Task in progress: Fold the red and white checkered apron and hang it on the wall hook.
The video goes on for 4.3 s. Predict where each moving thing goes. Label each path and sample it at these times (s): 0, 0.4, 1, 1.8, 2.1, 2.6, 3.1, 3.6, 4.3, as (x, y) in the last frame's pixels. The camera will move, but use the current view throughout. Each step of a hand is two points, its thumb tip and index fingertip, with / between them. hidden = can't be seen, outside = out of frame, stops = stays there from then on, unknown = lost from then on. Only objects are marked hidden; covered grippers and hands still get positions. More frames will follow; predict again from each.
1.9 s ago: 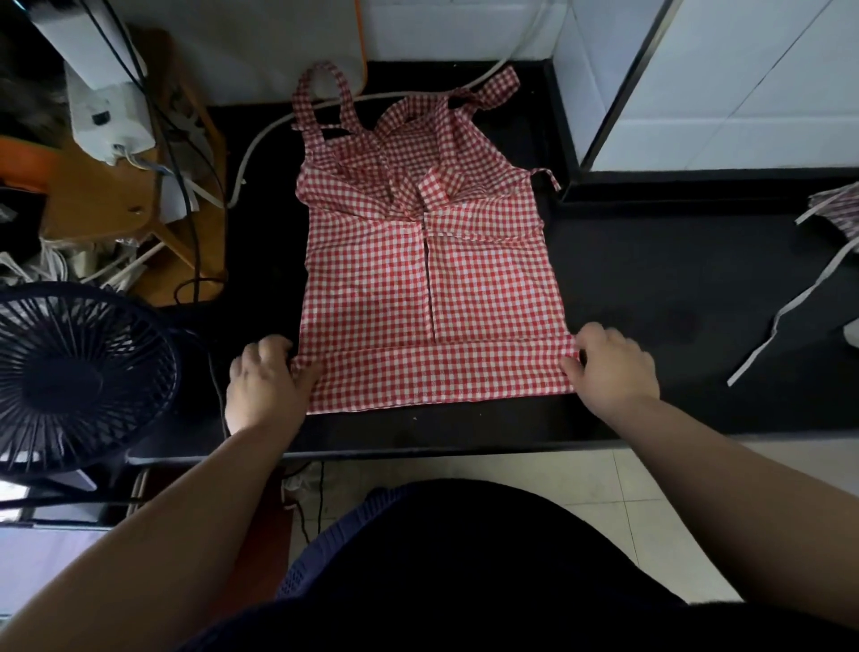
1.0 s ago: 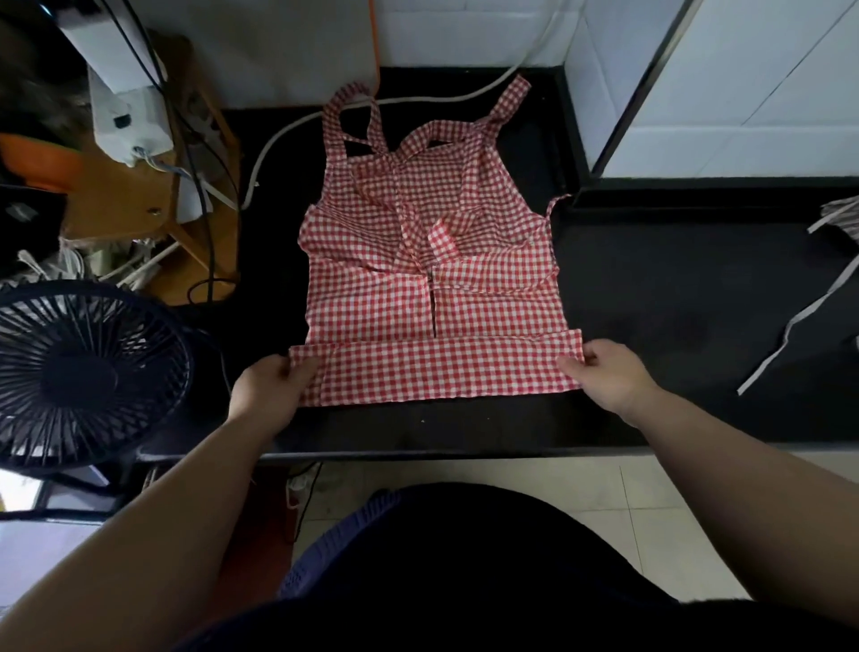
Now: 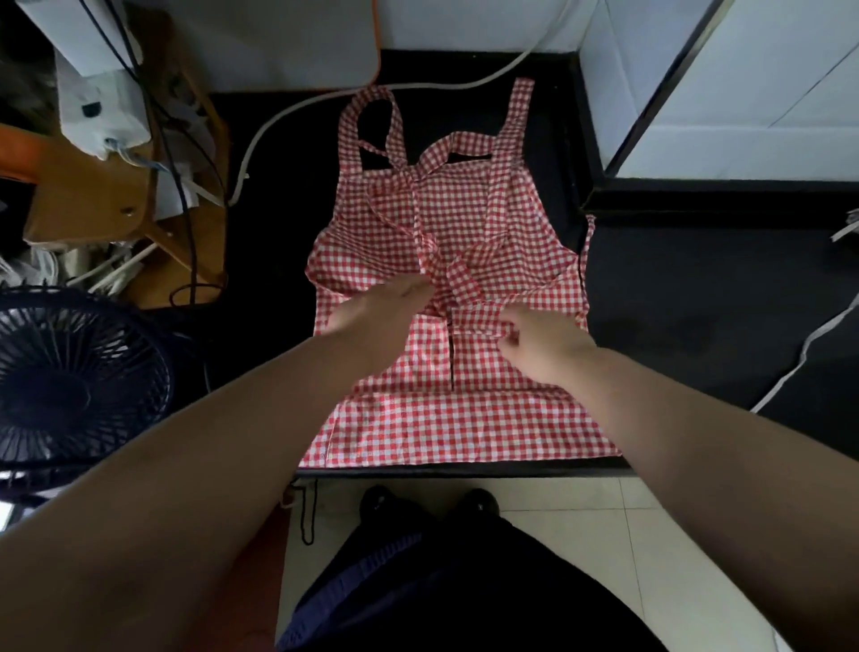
left hand: (396, 316)/(431, 276) (415, 307)/(427, 288) (403, 320)/(419, 295) (302, 331)/(294, 302) (321, 241)/(292, 222) (331, 229)/(321, 230) (314, 241)/(295, 224) (405, 194)/(400, 180) (384, 195)/(372, 151)
right hand: (497, 332)/(497, 307) (490, 341)/(500, 324) (487, 340)/(498, 330) (580, 316)/(601, 289) (545, 233)/(559, 224) (560, 237)/(566, 238) (550, 227)/(558, 237) (503, 178)/(526, 183) (493, 174)/(505, 149)

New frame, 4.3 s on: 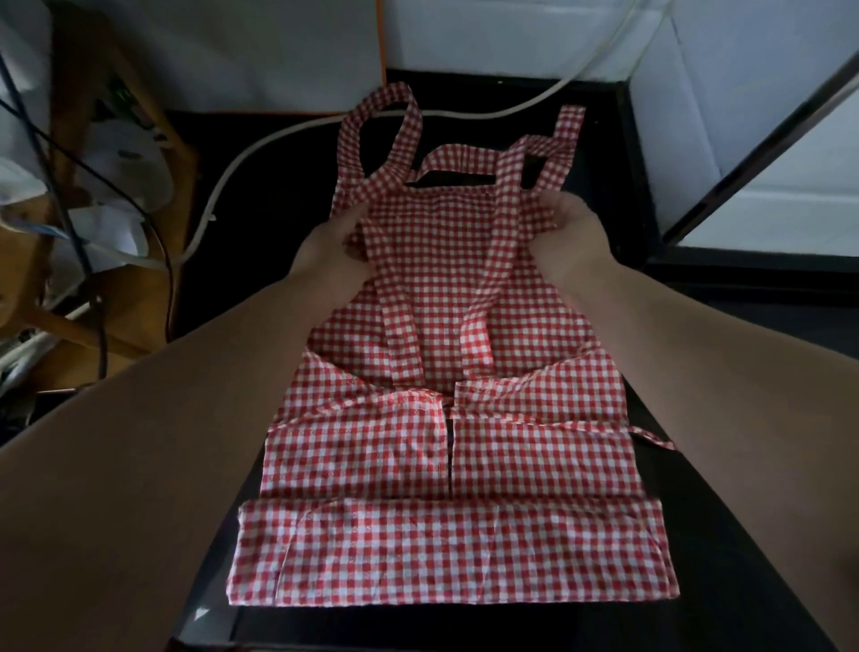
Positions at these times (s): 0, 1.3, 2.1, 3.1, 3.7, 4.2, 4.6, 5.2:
red and white checkered apron: (450, 387) (455, 401) (457, 411) (450, 382) (455, 392) (456, 443) (449, 444) (447, 450)
left hand: (380, 252)/(368, 195) (425, 640)/(413, 491) (368, 570)/(377, 485) (294, 444)/(281, 421) (354, 523)/(381, 462) (375, 530)/(365, 433) (338, 524)/(354, 484) (383, 576)/(363, 434)
right hand: (519, 232)/(535, 199) (512, 596)/(515, 482) (529, 555)/(519, 492) (574, 443)/(598, 423) (528, 516)/(509, 474) (514, 551)/(524, 457) (544, 512)/(545, 493) (520, 530)/(522, 433)

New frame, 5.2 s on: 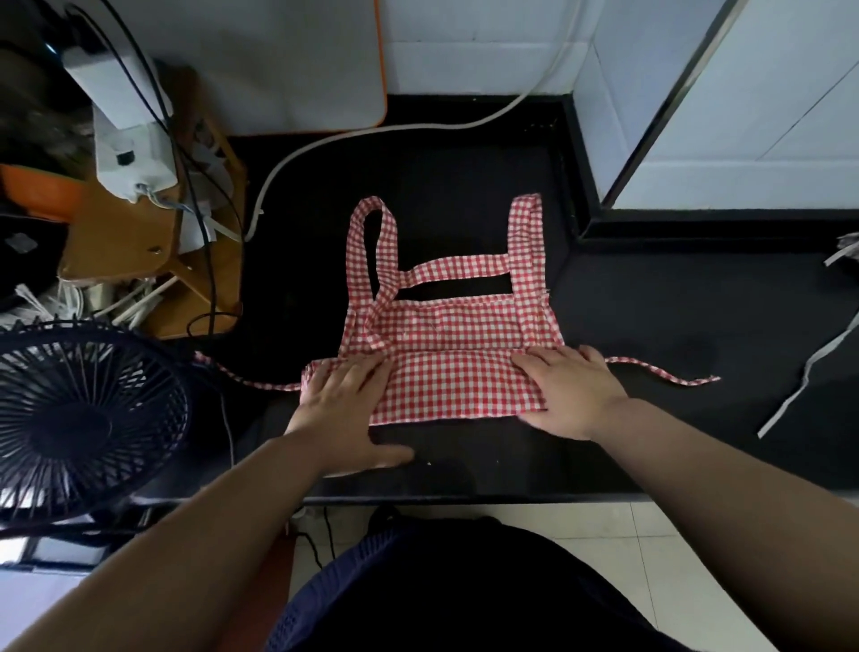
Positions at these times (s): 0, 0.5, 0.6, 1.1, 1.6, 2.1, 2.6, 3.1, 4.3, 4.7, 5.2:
red and white checkered apron: (452, 360) (443, 363) (441, 362) (437, 369) (453, 365) (477, 367) (467, 369) (459, 364) (458, 375) stops
left hand: (413, 443)/(390, 356) (359, 343)/(333, 317) (390, 369)/(391, 323) (350, 374)/(294, 341) (383, 391)/(377, 351) (447, 388)/(402, 330) (434, 408)/(453, 339) (437, 430)/(436, 400) (436, 341)/(455, 350) (461, 359)/(475, 371) (449, 346)/(458, 352)
right hand: (509, 412)/(507, 350) (510, 362)/(501, 321) (482, 367)/(491, 336) (445, 376)/(447, 354) (444, 382)/(446, 351) (534, 364)/(576, 400) (530, 375)/(535, 339) (497, 391)/(491, 381) (464, 347)/(472, 378) (451, 375)/(460, 401) (461, 355)/(458, 383)

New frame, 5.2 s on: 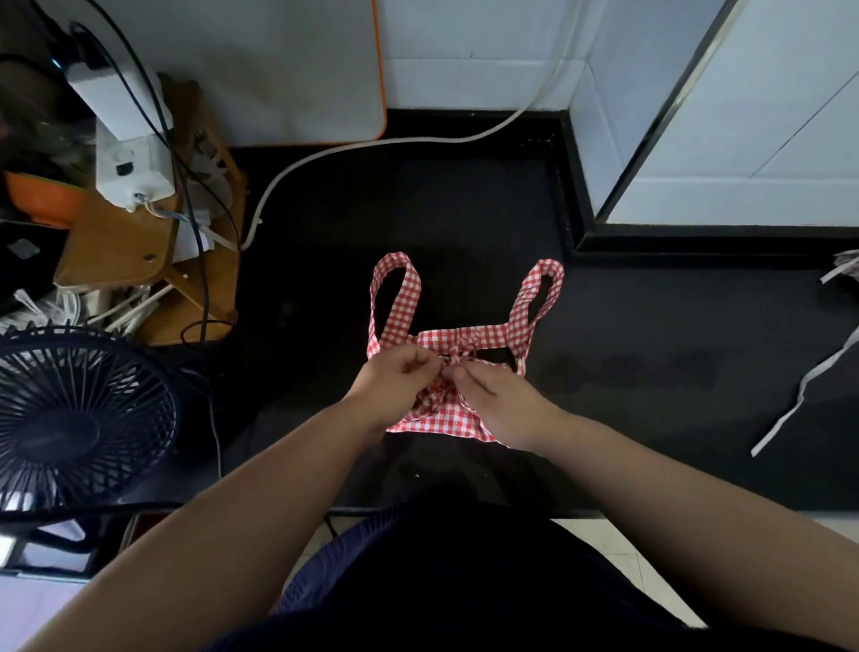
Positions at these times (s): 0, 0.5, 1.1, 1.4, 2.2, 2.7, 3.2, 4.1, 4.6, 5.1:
left hand: (438, 357)/(447, 364) (441, 379)/(448, 375) (448, 369)/(465, 373) (447, 369)/(456, 365) (390, 367)/(391, 373) (415, 353)/(416, 363) (438, 360)/(423, 355) (397, 379)/(385, 384) (383, 395)/(334, 363) (390, 441)/(396, 390)
right hand: (449, 366)/(447, 394) (443, 389)/(447, 413) (443, 381)/(454, 405) (455, 374)/(463, 399) (514, 360)/(507, 373) (480, 368)/(480, 389) (479, 374)/(485, 397) (508, 394)/(521, 403) (524, 408)/(548, 393) (478, 451)/(493, 392)

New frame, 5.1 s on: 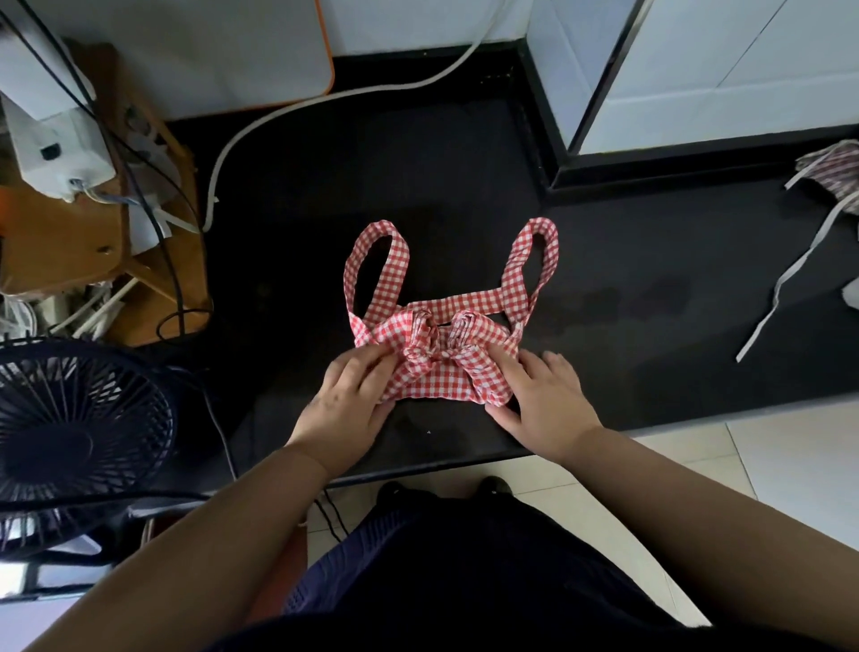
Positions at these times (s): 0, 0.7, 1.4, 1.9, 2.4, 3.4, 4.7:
red and white checkered apron: (440, 352) (437, 358) (432, 356) (438, 363) (441, 371) (451, 379) (462, 380)
left hand: (397, 403)/(394, 353) (385, 315)/(372, 344) (383, 313)/(372, 352) (397, 364)/(377, 364) (394, 362)/(375, 379) (443, 344)/(426, 374) (427, 342)/(429, 329)
right hand: (484, 399)/(490, 341) (474, 334)/(495, 363) (462, 350)/(475, 340) (476, 321)/(498, 364) (483, 341)/(510, 360) (458, 341)/(480, 360) (472, 338)/(460, 328)

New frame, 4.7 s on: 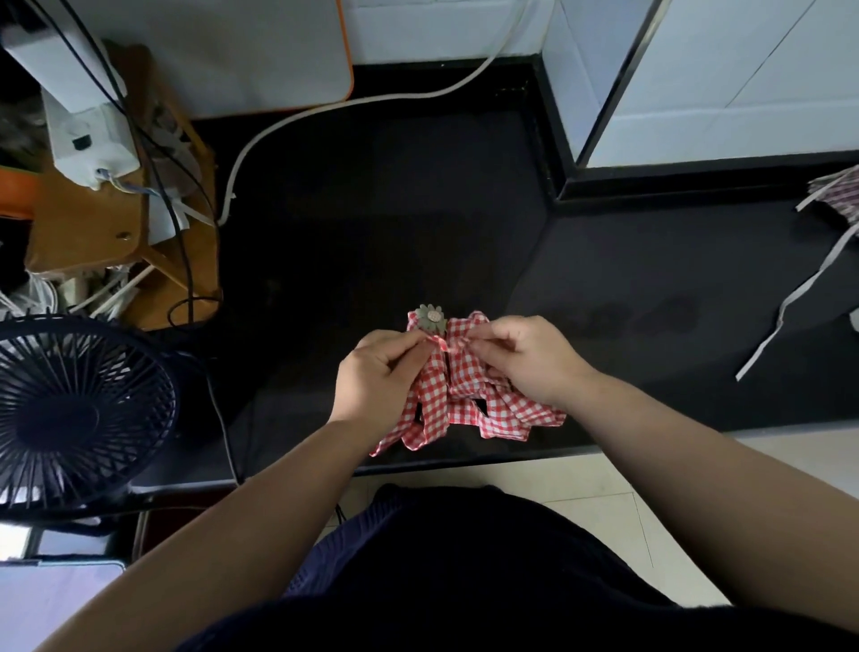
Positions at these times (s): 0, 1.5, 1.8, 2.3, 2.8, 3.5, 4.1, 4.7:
red and white checkered apron: (456, 380) (453, 390) (446, 389) (434, 392) (440, 392) (448, 393) (450, 394) (456, 393)
left hand: (424, 340)/(427, 329) (440, 347)/(451, 342) (437, 335)/(435, 362) (453, 342)/(452, 355) (440, 339)/(448, 348) (441, 350)/(449, 345) (431, 350)/(434, 349) (427, 353)/(426, 362)
right hand: (467, 339)/(457, 329) (453, 327)/(451, 334) (448, 343)/(437, 341) (439, 380)/(438, 375) (443, 351)/(440, 317) (446, 355)/(441, 342) (449, 344)/(464, 359) (462, 335)/(471, 360)

